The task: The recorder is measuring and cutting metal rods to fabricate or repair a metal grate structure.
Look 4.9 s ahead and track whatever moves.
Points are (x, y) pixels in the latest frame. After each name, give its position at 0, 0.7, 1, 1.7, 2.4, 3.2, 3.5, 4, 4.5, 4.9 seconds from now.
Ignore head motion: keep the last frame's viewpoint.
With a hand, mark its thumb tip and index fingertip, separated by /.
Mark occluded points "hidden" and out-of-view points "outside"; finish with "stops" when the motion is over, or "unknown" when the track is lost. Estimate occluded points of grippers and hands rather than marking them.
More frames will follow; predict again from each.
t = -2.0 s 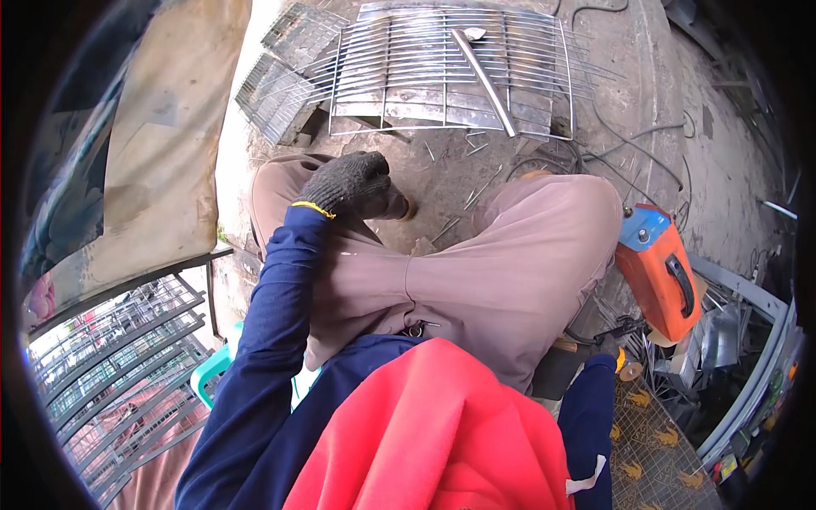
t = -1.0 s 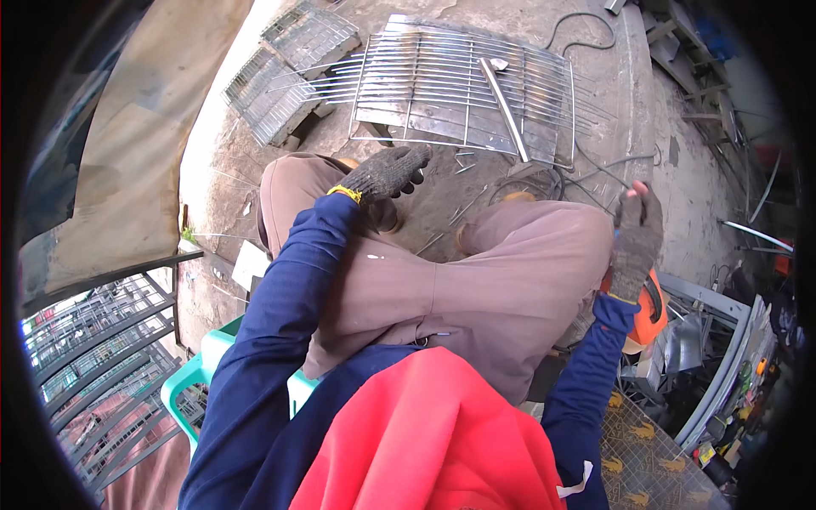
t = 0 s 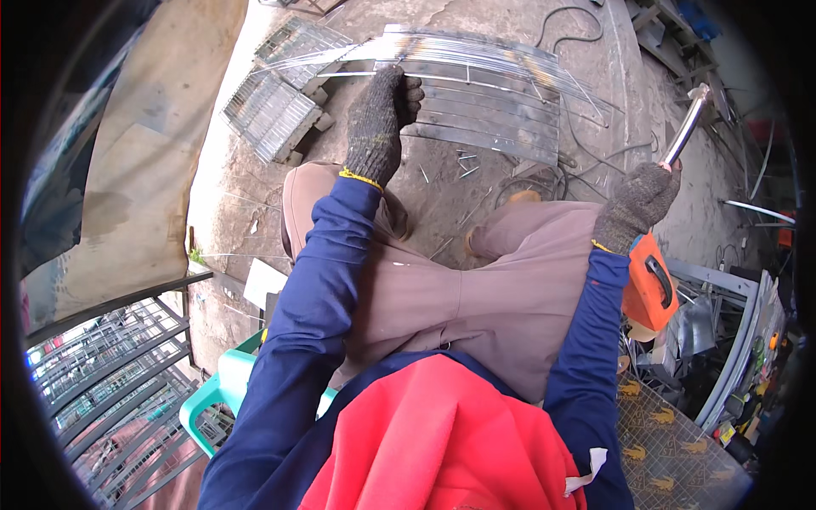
metal wire grate: (462, 61) (463, 40) (471, 52) (483, 41) (477, 44) (448, 91) stops
steel-handled hammer: (686, 130) (666, 142) (664, 144) (657, 133) (650, 128) (641, 119) (517, 76) (468, 103) stops
left hand: (395, 67)/(407, 77) (394, 33)/(407, 46) (389, 43)/(405, 57) (390, 29)/(392, 40) (373, 29)/(377, 42) (416, 135)/(423, 153) (457, 192)/(444, 192) (459, 215)/(450, 207) (431, 171)/(444, 164) (310, 204)/(314, 213)
right hand: (664, 163)/(668, 154) (661, 171)/(650, 161) (659, 172)/(649, 165) (650, 160)/(638, 148) (647, 157)/(634, 146) (641, 152)/(625, 156) (536, 112)/(543, 89) (487, 164)/(491, 152) (525, 170)/(527, 169) (606, 198)/(615, 192)

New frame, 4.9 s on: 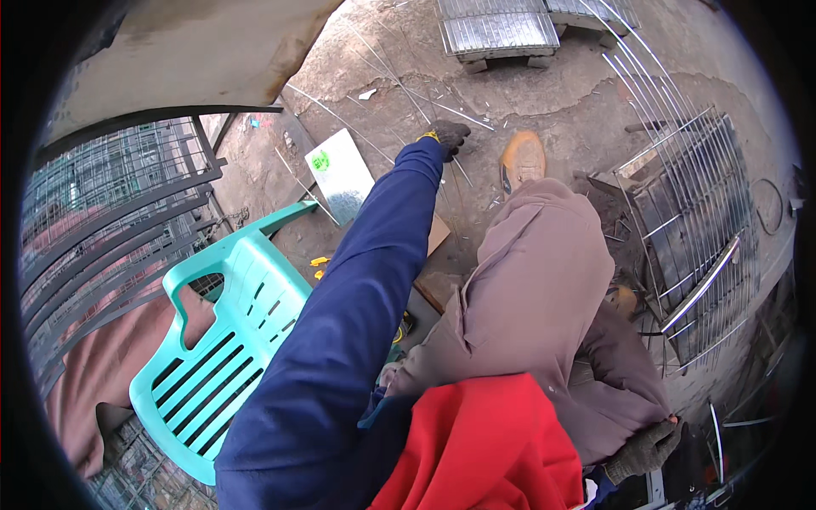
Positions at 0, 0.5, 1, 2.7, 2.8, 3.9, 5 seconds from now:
long thin metal rod: (411, 97) (426, 104) (414, 76) (648, 448) (657, 431) (684, 274) (682, 273)
left hand: (467, 126)/(461, 136) (471, 168)/(458, 171) (471, 112)/(479, 108) (629, 356)/(631, 353) (641, 323)/(643, 319) (623, 119)/(626, 122) (619, 112)/(618, 118)
right hand: (674, 423)/(680, 419) (679, 420)/(684, 418) (682, 416)/(689, 412) (631, 406)/(642, 401) (642, 403)/(653, 395) (683, 378)/(686, 369) (686, 367)/(688, 361)

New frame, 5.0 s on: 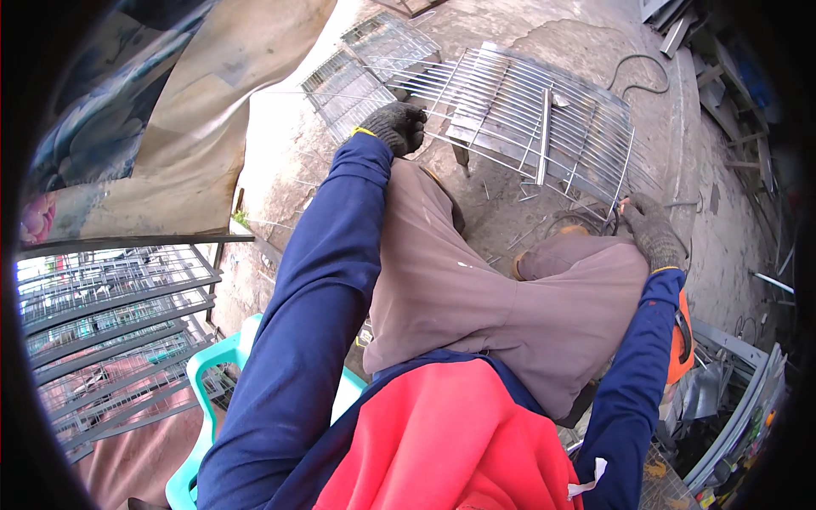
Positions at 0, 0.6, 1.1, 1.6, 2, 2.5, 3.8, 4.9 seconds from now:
long thin metal rod: (472, 131) (576, 118) (662, 182) (646, 223) (651, 248) (640, 231) (607, 206) (607, 204)
left hand: (420, 109)/(421, 112) (517, 98)/(525, 103) (677, 204)/(684, 193) (646, 255)/(653, 233) (679, 264)/(675, 266) (663, 232)/(654, 235) (637, 200)/(636, 207) (633, 214)/(635, 223)
right hand: (626, 209)/(626, 207) (698, 218)/(689, 201) (665, 219)/(666, 207) (683, 271)/(687, 262) (671, 322)/(672, 320) (671, 319)/(672, 315) (677, 319)/(677, 314) (660, 268)/(666, 259)

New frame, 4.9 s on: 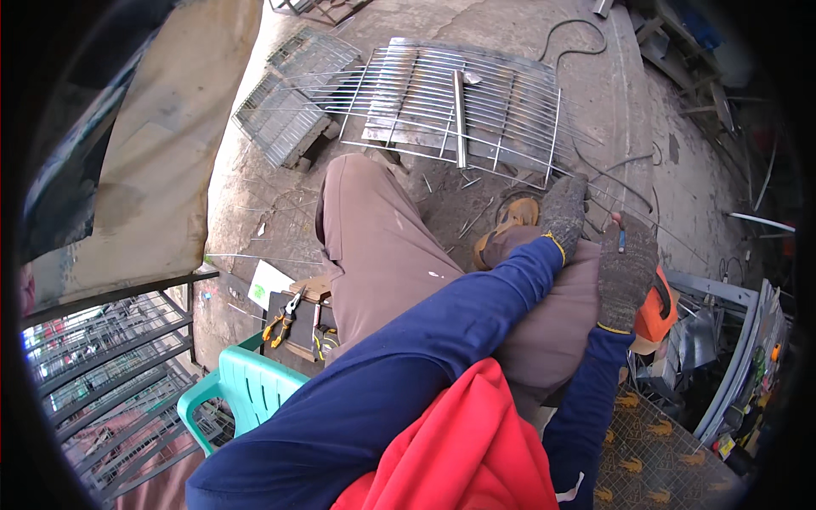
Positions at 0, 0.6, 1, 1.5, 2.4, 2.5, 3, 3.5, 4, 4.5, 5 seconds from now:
long thin metal rod: (548, 176) (541, 168) (520, 157) (524, 184) (434, 132) (441, 132) (449, 126) (465, 128) (434, 110) (322, 119) (313, 125)
left hand: (579, 181)/(584, 190) (596, 197)/(594, 190) (571, 177)/(583, 180) (510, 168)/(514, 171) (331, 101)/(340, 103) (330, 99)/(339, 103) (335, 100)/(335, 106) (324, 103)/(327, 108) (288, 95)/(295, 97) (289, 107)/(308, 116) (302, 118)/(317, 121)
right hand: (615, 232)/(621, 222) (601, 194)/(603, 183) (585, 188)/(585, 173) (574, 182)/(579, 176) (580, 173)/(587, 172) (581, 172)/(586, 170) (572, 168)/(578, 166) (561, 164)/(567, 160) (512, 130)/(521, 127) (331, 124)/(342, 118) (318, 121)/(332, 120)

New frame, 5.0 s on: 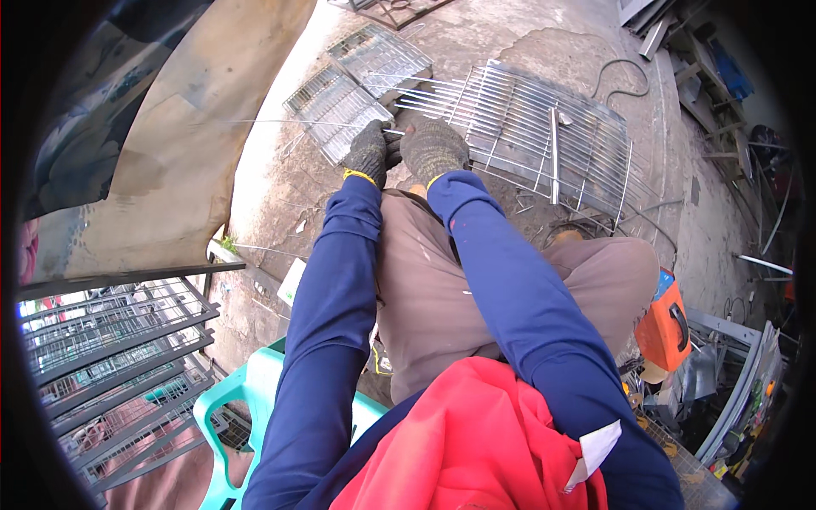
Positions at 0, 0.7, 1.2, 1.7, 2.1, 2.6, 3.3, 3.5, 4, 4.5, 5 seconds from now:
long thin metal rod: (393, 131) (490, 133) (521, 160) (531, 153) (597, 236) (410, 292) (459, 306) (483, 303) (485, 312) stops
yellow and black tape measure: (385, 359) (385, 359) (385, 359) (385, 359) (385, 359) (385, 359) (385, 358) (389, 370) (588, 352) (570, 364) (609, 392)
left hand: (379, 122)/(392, 127) (393, 101)/(405, 110) (431, 119)/(431, 127) (429, 111)/(434, 120) (554, 243)/(556, 219) (284, 305)/(306, 271) (399, 366)/(370, 335) (398, 380)/(396, 351) (568, 399)/(590, 317) (507, 407)/(495, 387) (233, 296)/(229, 292)
right hand: (406, 129)/(415, 130) (627, 196)/(631, 191) (649, 227)/(653, 225) (648, 224)/(650, 219) (665, 216)/(670, 202) (619, 266)/(618, 254) (638, 330)/(640, 312) (658, 332)/(661, 316) (581, 364)/(587, 310) (555, 374)/(556, 328) (608, 358)/(604, 349)

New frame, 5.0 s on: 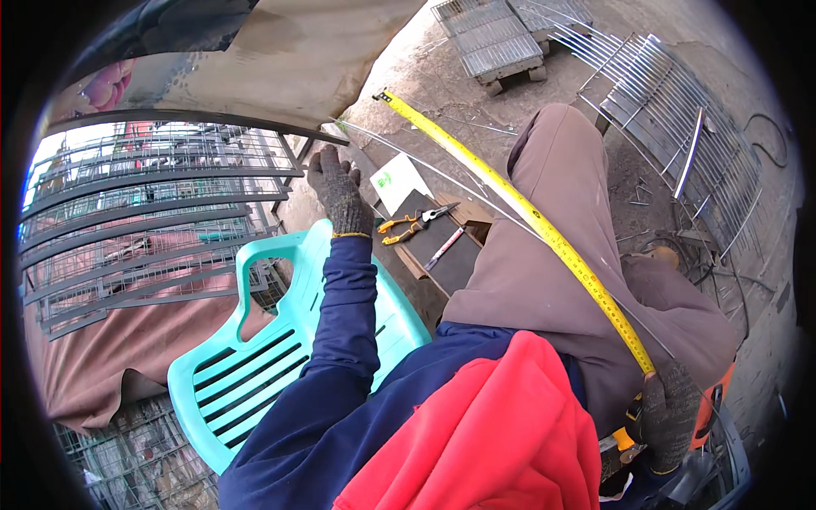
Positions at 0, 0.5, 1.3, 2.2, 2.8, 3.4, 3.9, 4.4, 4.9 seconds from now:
long thin metal rod: (510, 217) (474, 186) (486, 199) (504, 214) (548, 256) (562, 260) stops
yellow and black tape measure: (634, 427) (609, 350) (619, 354) (630, 364) (695, 449) (697, 453) (691, 459) stops
left hand: (326, 150)/(324, 150) (391, 156)/(427, 157) (418, 159)/(430, 156) (390, 143)/(400, 139) (327, 93)/(336, 89) stops
right hand: (652, 391)/(655, 378) (617, 318)/(620, 303) (626, 319)/(630, 304) (636, 326)/(641, 310) (710, 423)/(715, 423) (717, 430)/(717, 435) (712, 436)/(713, 441) stops

